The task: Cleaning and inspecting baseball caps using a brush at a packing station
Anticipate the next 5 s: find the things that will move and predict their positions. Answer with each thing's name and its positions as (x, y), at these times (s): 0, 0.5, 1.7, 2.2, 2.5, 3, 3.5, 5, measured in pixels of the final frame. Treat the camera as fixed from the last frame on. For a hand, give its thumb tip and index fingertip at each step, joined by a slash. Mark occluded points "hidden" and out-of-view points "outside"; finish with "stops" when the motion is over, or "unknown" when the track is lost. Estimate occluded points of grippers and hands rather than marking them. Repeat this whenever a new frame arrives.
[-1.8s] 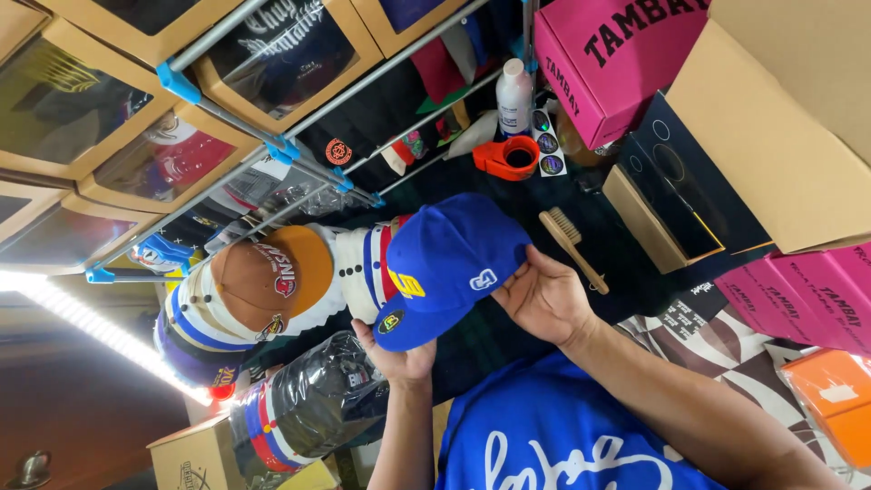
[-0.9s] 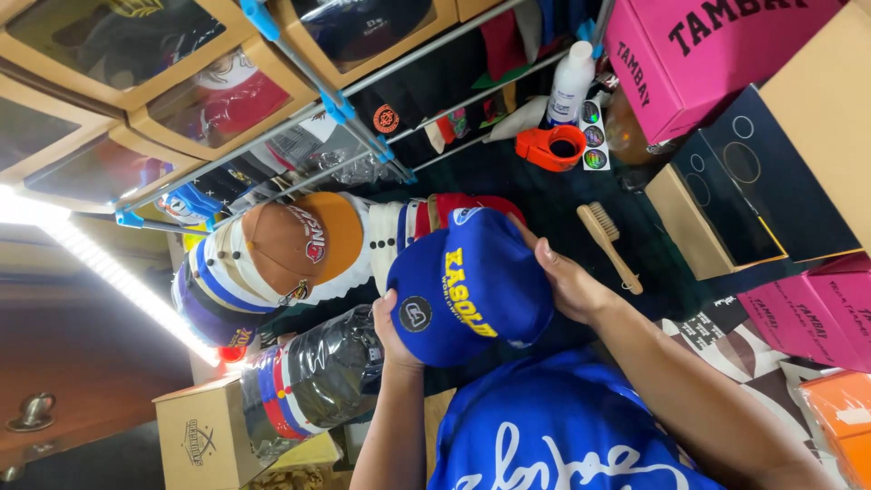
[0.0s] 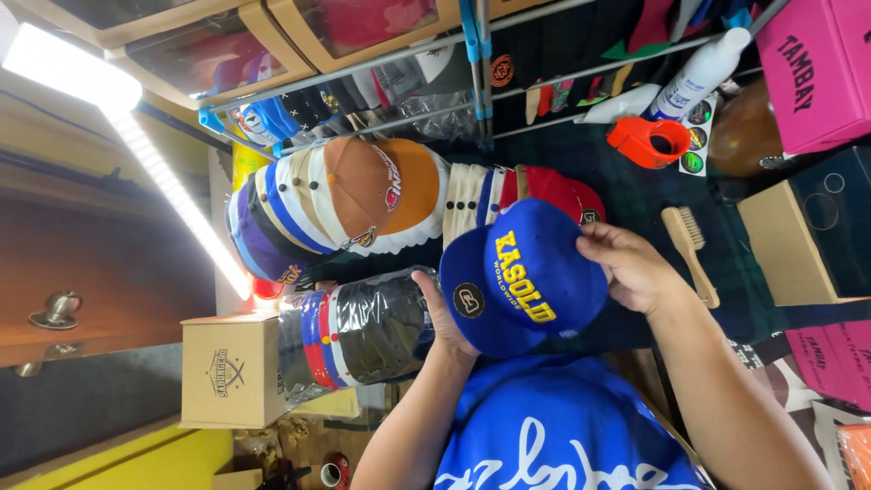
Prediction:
blue cap with yellow lettering: (524, 278) (518, 271) (399, 177) (400, 172) (392, 181) stops
red cap with white lettering: (566, 192) (566, 192) (566, 192) (566, 192) (560, 220) (649, 205) (623, 192) (524, 248)
wooden brush: (690, 255) (690, 255) (690, 255) (690, 255) (690, 255) (690, 255) (690, 255) (542, 201)
left hand: (411, 269)/(485, 252) (480, 283)/(506, 241) (392, 197)/(353, 156) (412, 209)/(409, 153) (516, 293)/(527, 238) (543, 285)/(527, 259) (532, 224)/(566, 205) (475, 270)/(502, 238)
right hand: (577, 242)/(572, 237) (573, 223)/(571, 213) (427, 212)/(436, 174) (601, 257)/(607, 246) (596, 224)/(613, 229) (640, 268)/(641, 265) (628, 286)/(631, 277) (558, 225)/(551, 200)

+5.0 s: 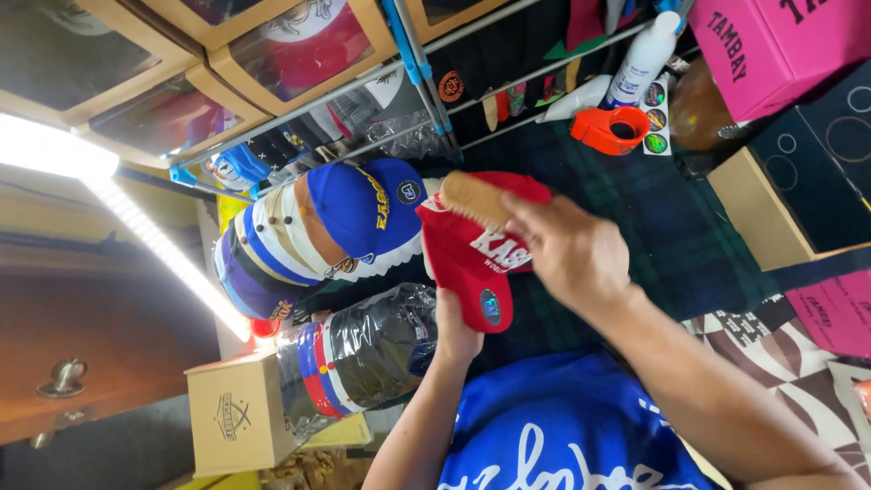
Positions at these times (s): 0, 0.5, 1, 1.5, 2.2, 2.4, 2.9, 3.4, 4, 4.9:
red cap with white lettering: (476, 252) (465, 243) (495, 220) (533, 215) (546, 213) (549, 205) (583, 237) (554, 265) (521, 280) (569, 235)
wooden brush: (487, 204) (542, 197) (528, 287) (628, 230) (651, 216) (694, 218) stops
left hand: (442, 279)/(464, 245) (371, 263)/(427, 256) (402, 250)/(445, 230) (441, 245)/(488, 218) (477, 259)/(496, 216) (561, 257)/(519, 220) (574, 263)/(563, 221) (565, 285)/(548, 265) (492, 299)/(487, 288) (480, 288)/(453, 267)
right hand: (511, 224)/(500, 202) (565, 205)/(555, 190) (552, 297)/(541, 282) (638, 246)/(642, 241) (640, 261)/(634, 234) (608, 280)/(600, 235) (606, 257)/(598, 245) (584, 264)/(577, 244) (559, 260)/(555, 247) (605, 193)/(603, 169)

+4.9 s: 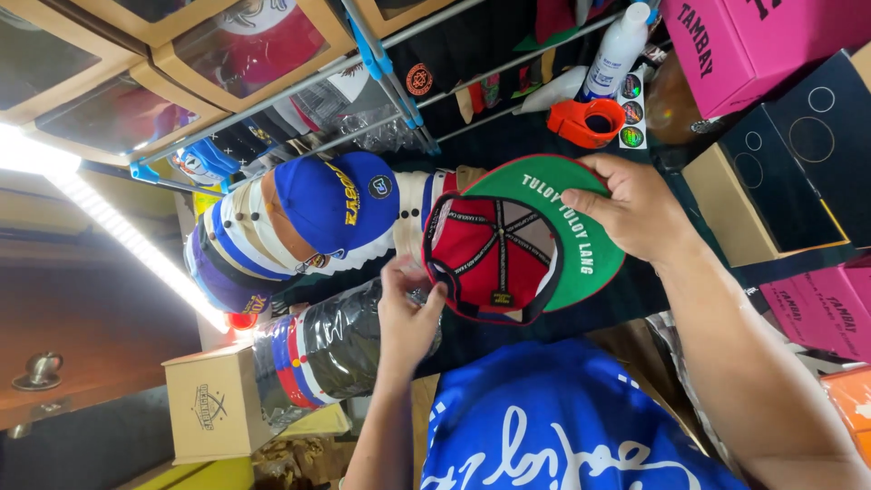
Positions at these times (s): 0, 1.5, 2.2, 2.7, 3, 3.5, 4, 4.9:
red cap with white lettering: (521, 241) (545, 180) (514, 223) (546, 232) (513, 209) (543, 248) (554, 226) (547, 242)
left hand: (441, 290)/(416, 268) (445, 251)/(401, 229) (436, 234)/(440, 226) (474, 248)/(479, 229) (453, 225)/(490, 200) (461, 243)/(504, 219) (524, 195)/(529, 191) (484, 180)/(497, 182)
right hand: (561, 198)/(560, 173) (629, 136)/(629, 106) (587, 233)/(599, 208) (601, 234)/(610, 223) (537, 294)/(534, 276) (607, 203)/(580, 181) (580, 265)/(583, 247) (588, 282)/(605, 288)

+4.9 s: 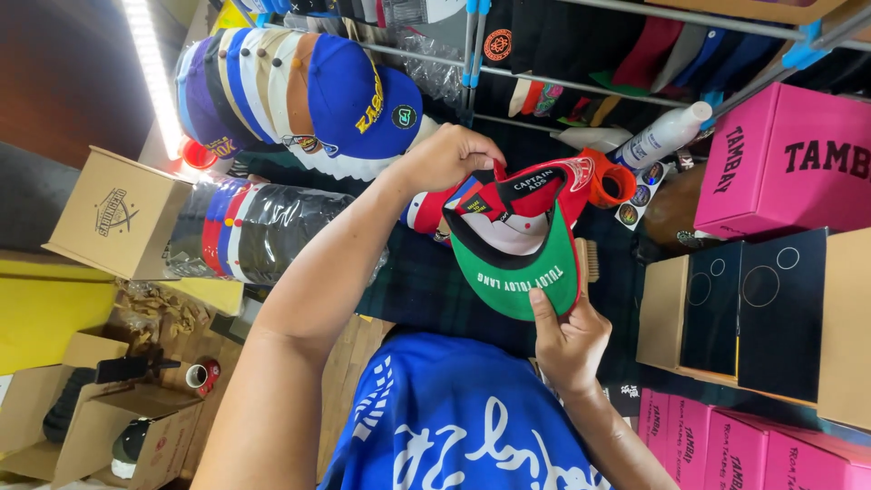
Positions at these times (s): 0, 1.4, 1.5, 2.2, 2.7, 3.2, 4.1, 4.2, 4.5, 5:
red cap with white lettering: (520, 237) (506, 203) (490, 185) (422, 243) (423, 179) (381, 103) (379, 95) stops
tan cap with brown brim: (475, 175) (475, 175) (475, 175) (475, 175) (475, 175) (475, 175) (486, 216) (482, 214) (493, 213) (545, 195)
left hand: (500, 156)/(509, 166) (474, 252)/(486, 197) (441, 203)/(465, 179) (372, 166)/(408, 184) (372, 162)/(386, 157) (336, 127)/(320, 70) (365, 130)/(360, 70) (363, 128)/(357, 73) (410, 172)/(400, 119) (502, 222)/(528, 221)
right hand: (534, 284)/(543, 298) (498, 239)/(501, 235) (474, 237)/(473, 229) (521, 189)/(499, 222) (432, 220)/(457, 219) (421, 137)/(449, 110) (513, 240)/(532, 248) (508, 233)/(526, 246) (520, 241)/(527, 240) (514, 280)/(516, 263)

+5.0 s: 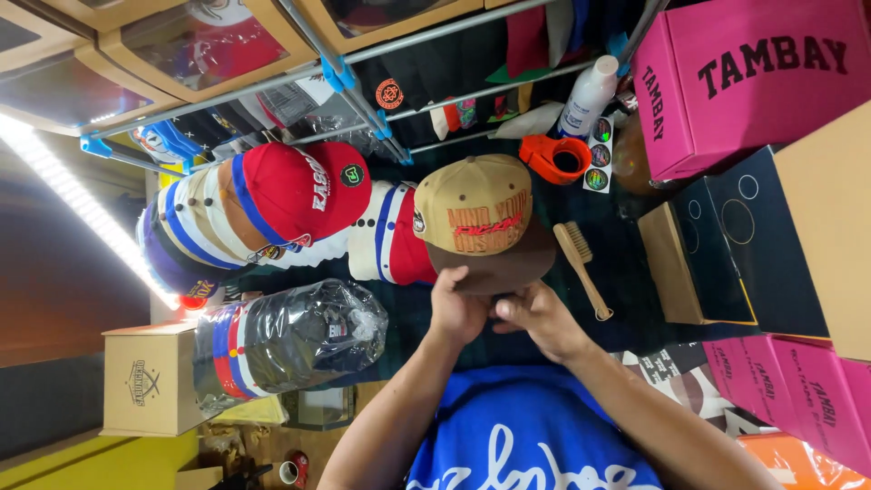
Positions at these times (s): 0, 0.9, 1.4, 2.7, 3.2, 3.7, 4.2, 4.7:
tan cap with brown brim: (482, 222) (388, 237) (356, 260) (393, 251) (400, 224) (364, 231) (342, 276) (347, 274)
wooden brush: (582, 268) (562, 252) (438, 293) (503, 285) (427, 290) (433, 310) (463, 228) (479, 251)
left hand: (458, 260)/(485, 244) (334, 257)/(389, 231) (304, 269)/(355, 238) (337, 275)/(381, 242) (408, 309)/(431, 262) (377, 310)/(393, 259) (361, 316)/(376, 278) (335, 316)/(360, 298)
right hand: (495, 306)/(497, 282) (570, 284)/(572, 258) (450, 306)/(470, 289) (525, 293)/(536, 294) (457, 301)/(467, 316) (460, 318)/(471, 330) (488, 234)/(490, 261) (502, 257)/(499, 289)

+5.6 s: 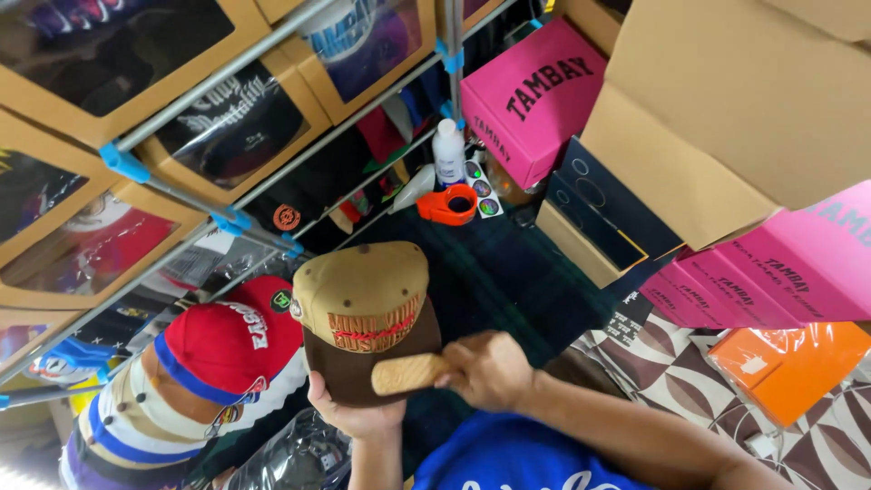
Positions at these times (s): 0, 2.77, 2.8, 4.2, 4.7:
tan cap with brown brim: (365, 320) (356, 291) (361, 293) (349, 360) (313, 354)
wooden brush: (414, 373) (426, 382) (408, 397) (478, 313) (490, 294)
left hand: (312, 375)/(324, 328) (379, 376)/(334, 373) (379, 376)/(334, 373) (265, 413)/(308, 377) (251, 427)/(274, 376)
right hand: (436, 383)/(450, 366) (447, 410)/(462, 399) (432, 425)/(447, 405) (501, 336)/(493, 357) (509, 320)/(512, 313)

